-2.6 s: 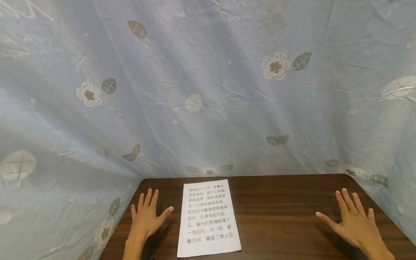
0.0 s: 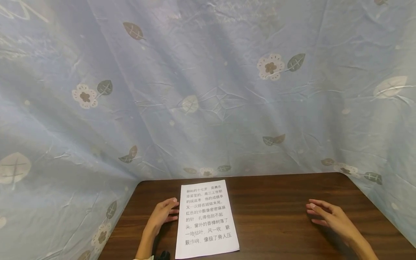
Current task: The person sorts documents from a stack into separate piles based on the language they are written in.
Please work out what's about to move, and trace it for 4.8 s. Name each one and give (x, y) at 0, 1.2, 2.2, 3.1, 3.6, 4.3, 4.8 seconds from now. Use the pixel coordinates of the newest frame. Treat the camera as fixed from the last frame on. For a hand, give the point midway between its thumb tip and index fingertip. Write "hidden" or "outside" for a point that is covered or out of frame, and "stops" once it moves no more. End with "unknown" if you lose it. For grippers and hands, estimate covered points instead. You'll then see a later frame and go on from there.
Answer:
stack of printed papers: (206, 218) (225, 219) (237, 219) stops
white sheet with Chinese text: (206, 217) (224, 217) (236, 218) stops
left hand: (176, 199) (197, 199) (207, 199) (209, 203) stops
right hand: (310, 202) (312, 203) (288, 199) (267, 204) (263, 207) (260, 210) (259, 209)

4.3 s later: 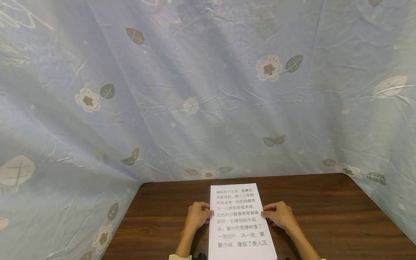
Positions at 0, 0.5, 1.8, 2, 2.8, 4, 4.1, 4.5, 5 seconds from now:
white sheet with Chinese text: (238, 220) (238, 220) (234, 217) (230, 217) (215, 218) (192, 220) (190, 219) (187, 220) (183, 222)
left hand: (211, 208) (212, 207) (208, 204) (204, 205) (190, 207) (168, 211) (167, 211) (163, 211) (159, 212)
right hand: (262, 211) (260, 210) (257, 207) (254, 207) (240, 209) (217, 213) (215, 213) (212, 213) (207, 216)

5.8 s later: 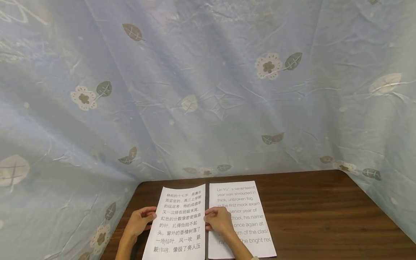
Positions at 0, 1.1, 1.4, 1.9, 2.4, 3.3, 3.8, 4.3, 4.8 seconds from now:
left hand: (156, 211) (157, 208) (163, 206) (166, 204) (187, 200) (206, 199) (207, 201) (210, 203) (211, 203)
right hand: (204, 215) (205, 214) (209, 213) (223, 208) (238, 205) (258, 202) (260, 205) stops

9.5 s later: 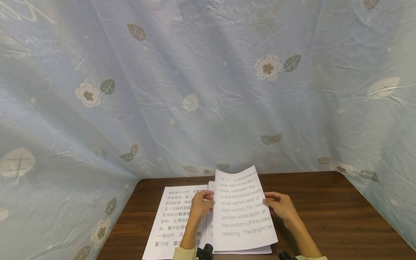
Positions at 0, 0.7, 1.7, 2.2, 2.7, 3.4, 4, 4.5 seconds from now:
white sheet with English text: (240, 208) (255, 209) (277, 210) (287, 211) (295, 212) (299, 215) stops
left hand: (214, 197) (227, 197) (246, 198) (255, 198) (262, 200) (267, 202) stops
right hand: (263, 197) (279, 199) (301, 202) (311, 203) (318, 204) (321, 206) (321, 207) (322, 209)

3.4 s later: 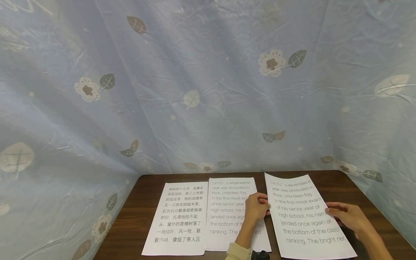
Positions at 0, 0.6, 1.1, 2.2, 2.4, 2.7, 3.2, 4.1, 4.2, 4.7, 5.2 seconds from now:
left hand: (268, 201) (269, 202) (268, 201) (254, 200) (249, 199) (242, 199) (229, 198) (210, 197) stops
right hand: (323, 205) (323, 207) (323, 209) (304, 203) (299, 202) (292, 202) (281, 200) (264, 199) (263, 199) (262, 202) (260, 205)

